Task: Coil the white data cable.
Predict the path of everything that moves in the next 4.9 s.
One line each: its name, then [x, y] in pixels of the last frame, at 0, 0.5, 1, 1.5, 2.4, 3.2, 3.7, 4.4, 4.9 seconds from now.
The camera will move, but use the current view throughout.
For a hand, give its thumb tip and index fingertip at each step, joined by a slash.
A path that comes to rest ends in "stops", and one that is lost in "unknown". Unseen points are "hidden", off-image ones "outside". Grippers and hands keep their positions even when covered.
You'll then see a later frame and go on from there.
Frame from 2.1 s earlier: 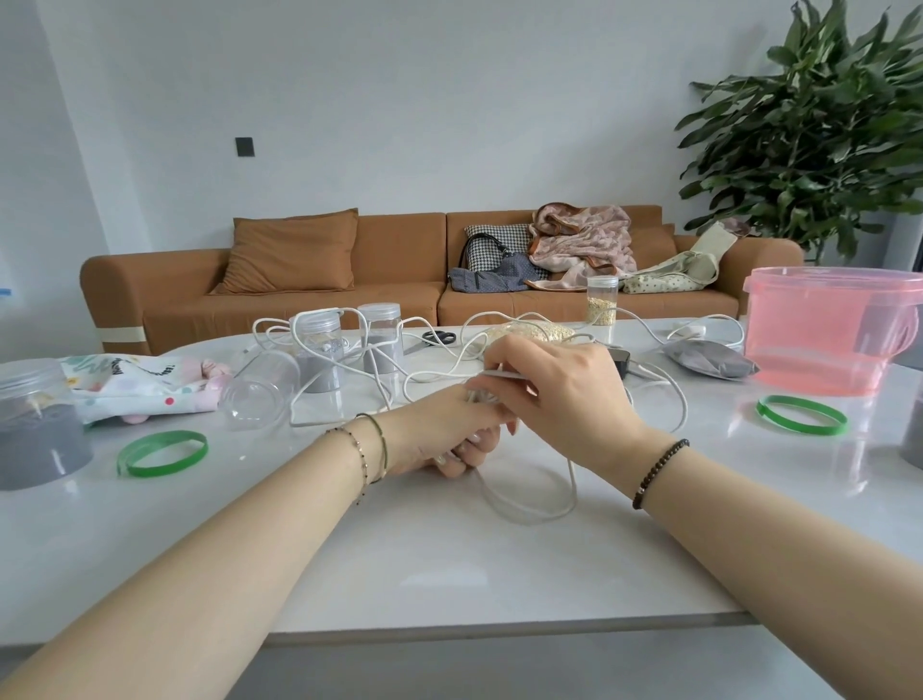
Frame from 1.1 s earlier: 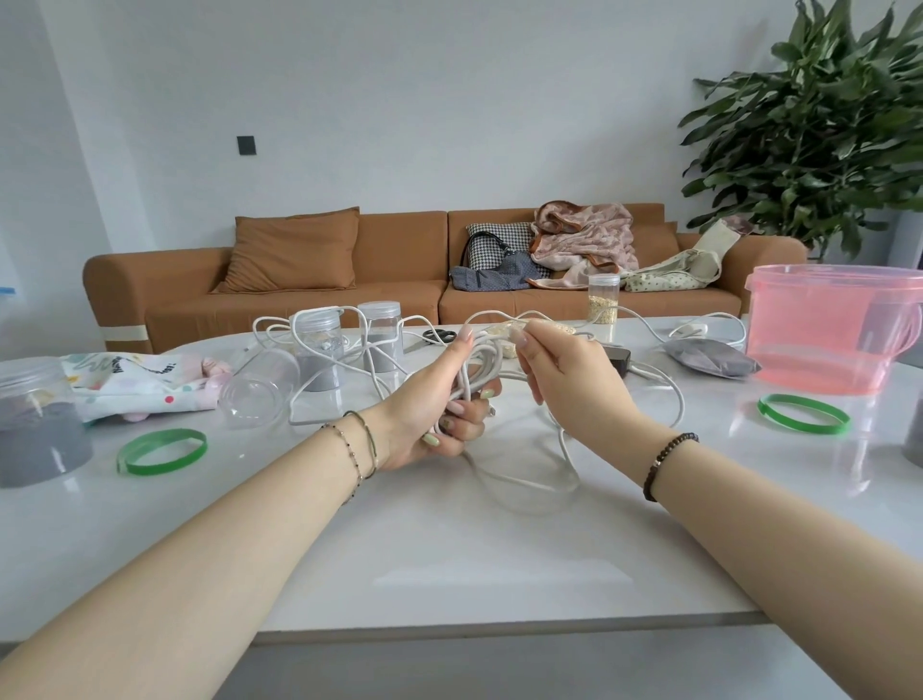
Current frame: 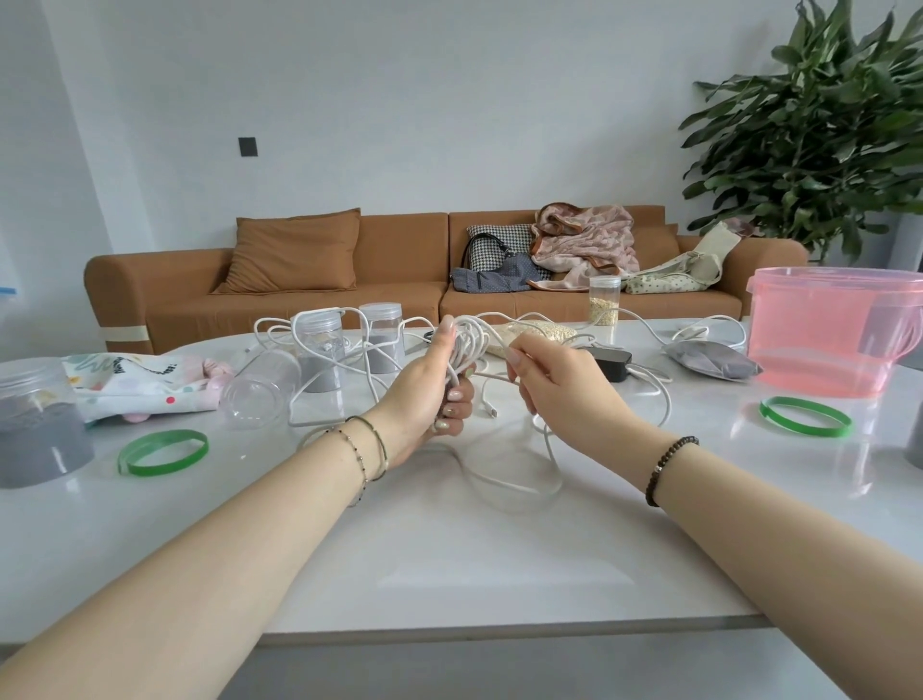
white data cable: [466, 346] [449, 341] [434, 331] [386, 341] [385, 354] [431, 372] [448, 389] [467, 386] [452, 353]
left hand: [452, 312]/[471, 373] [478, 323]/[493, 352] [476, 325]/[490, 340] [370, 284]/[383, 305] [353, 281]/[367, 318] [460, 317]/[453, 338] [484, 352]/[488, 375] [472, 330]/[499, 400] [429, 305]/[467, 375]
right hand: [513, 351]/[518, 377] [503, 362]/[509, 390] [495, 372]/[501, 387] [489, 367]/[495, 381] [480, 381]/[469, 386] [487, 370]/[494, 375] [485, 373]/[516, 370] [488, 363]/[526, 372] [503, 348]/[524, 378]

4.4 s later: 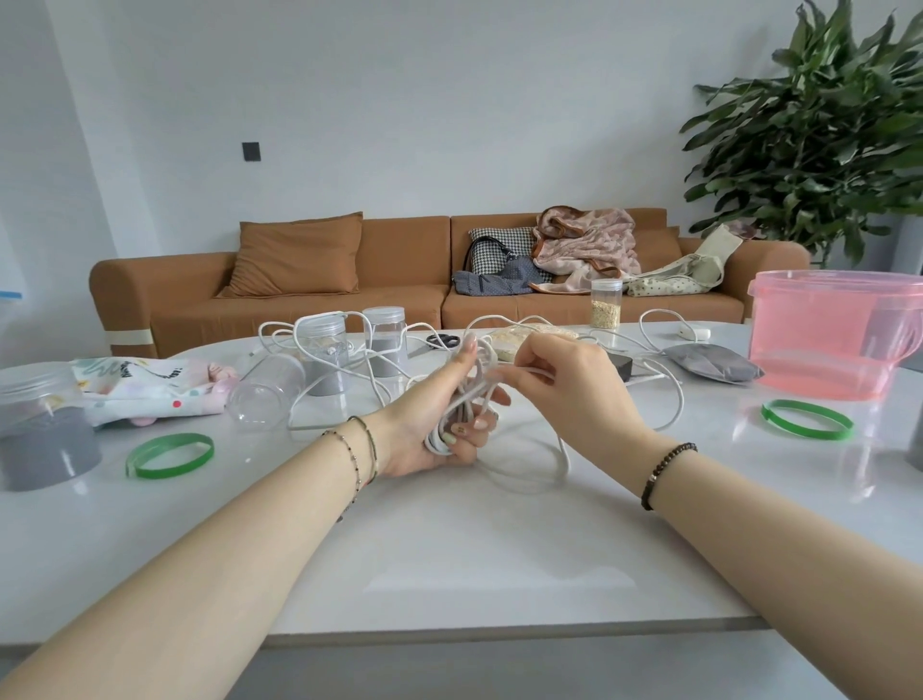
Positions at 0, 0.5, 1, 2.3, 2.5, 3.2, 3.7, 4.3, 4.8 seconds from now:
white data cable: [470, 390] [455, 358] [403, 337] [470, 364] [447, 340] [440, 338] [448, 340] [416, 369] [418, 370]
left hand: [475, 334]/[502, 404] [433, 310]/[470, 379] [365, 295]/[421, 344] [491, 372]/[489, 403] [469, 342]/[471, 369] [471, 331]/[469, 359] [481, 340]/[469, 370] [397, 297]/[413, 331] [409, 290]/[419, 326]
right hand: [491, 367]/[528, 376] [505, 352]/[527, 382] [524, 351]/[532, 373] [509, 352]/[517, 380] [511, 350]/[516, 378] [500, 375]/[505, 394] [485, 383]/[490, 397] [473, 395]/[464, 412] [477, 400]/[478, 417]

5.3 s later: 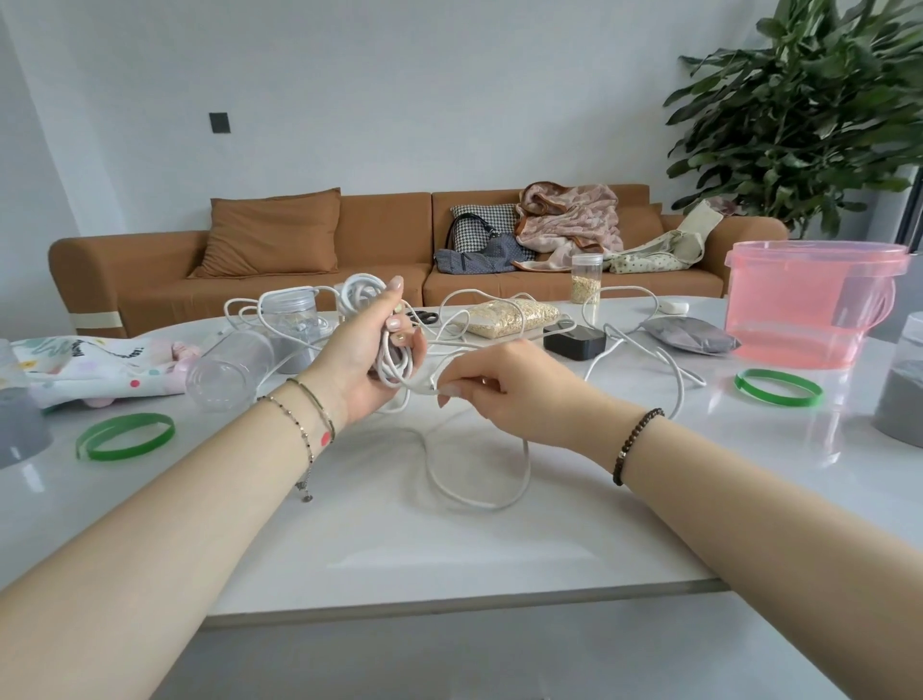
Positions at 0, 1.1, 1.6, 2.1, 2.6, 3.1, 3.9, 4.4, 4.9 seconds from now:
white data cable: [389, 354] [429, 382] [405, 363] [419, 376] [434, 367] [456, 376] [475, 391] [473, 376] [444, 310]
left hand: [402, 280]/[394, 308] [462, 355]/[463, 376] [439, 323]/[435, 349] [457, 314]/[453, 361] [475, 416]/[476, 383] [483, 421]/[494, 411] [508, 374]/[513, 387] [515, 399]/[515, 402] [462, 306]/[464, 330]
right hand: [450, 383]/[443, 399] [451, 373]/[491, 377] [472, 331]/[494, 353] [460, 346]/[466, 310] [458, 325]/[442, 334] [460, 330]/[484, 346] [501, 307]/[519, 338] [480, 325]/[494, 342] [522, 281]/[513, 325]

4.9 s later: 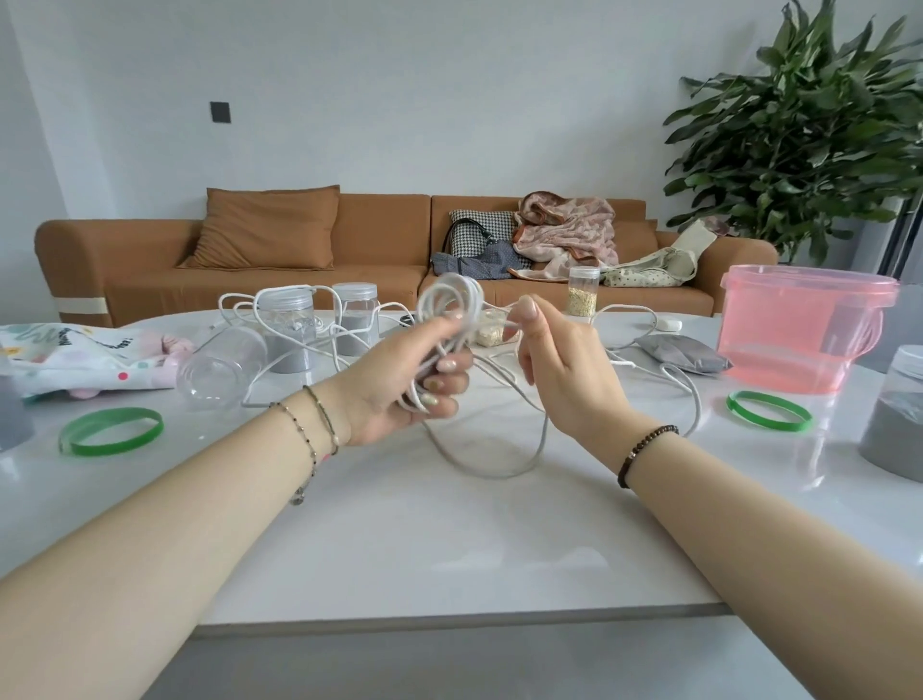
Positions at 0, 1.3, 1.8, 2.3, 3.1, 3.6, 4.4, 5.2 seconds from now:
white data cable: [447, 320] [418, 313] [425, 319] [447, 337] [376, 339] [396, 344] [429, 382] [449, 370]
left hand: [465, 317]/[466, 341] [444, 310]/[453, 334] [472, 333]/[457, 346] [448, 305]/[456, 362] [358, 291]/[381, 309] [395, 281]/[412, 307] [460, 336]/[465, 373] [486, 407]/[477, 399]
right hand: [528, 297]/[515, 338] [475, 352]/[502, 377] [487, 341]/[509, 373] [453, 365]/[468, 381] [461, 361]/[456, 385] [446, 400]/[444, 405] [455, 372]/[486, 369] [474, 378]/[496, 372]

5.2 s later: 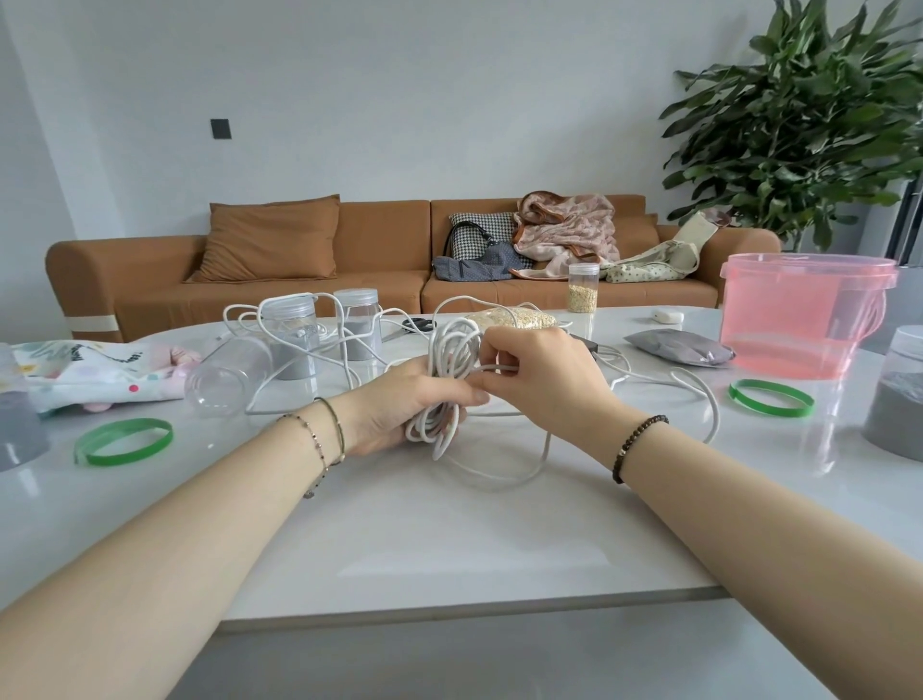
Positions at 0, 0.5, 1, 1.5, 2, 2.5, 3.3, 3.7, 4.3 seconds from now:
white data cable: [448, 368] [435, 380] [460, 380] [460, 385] [456, 370] [447, 343] [422, 320] [422, 313] [427, 325]
left hand: [485, 403]/[476, 395] [472, 374]/[472, 377] [495, 426]/[503, 399] [500, 390]/[501, 392] [494, 378]/[492, 384] [480, 337]/[475, 362] [475, 322]/[441, 343] [438, 303]/[444, 342] [450, 312]/[449, 352]
right hand: [473, 375]/[494, 369] [484, 341]/[481, 339] [471, 342]/[474, 335] [479, 332]/[483, 333] [488, 332]/[542, 362] [486, 319]/[527, 359] [473, 344]/[479, 360] [463, 350]/[474, 372] [456, 374]/[462, 392]

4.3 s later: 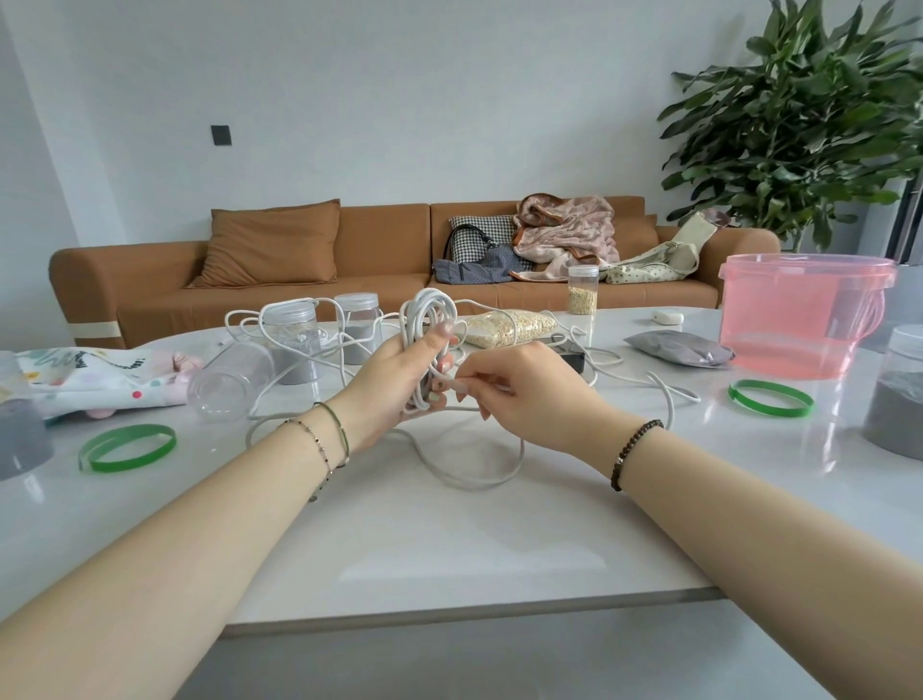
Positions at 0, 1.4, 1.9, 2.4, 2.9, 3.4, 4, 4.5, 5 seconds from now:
white data cable: [427, 329] [428, 370] [440, 368] [368, 314] [429, 347] [467, 381] [415, 334] [430, 323] [329, 285]
left hand: [450, 316]/[449, 356] [441, 320]/[464, 351] [466, 342]/[457, 372] [380, 296]/[391, 321] [432, 301]/[453, 345] [493, 362]/[495, 399] [415, 296]/[427, 320] [465, 321]/[472, 331] [355, 273]/[354, 278]
right hand: [457, 377]/[463, 395] [475, 357]/[475, 371] [456, 378]/[504, 376] [502, 314]/[552, 346] [507, 306]/[515, 328] [503, 314]/[504, 336] [490, 333]/[510, 365] [476, 361]/[493, 390] [469, 356]/[505, 381]

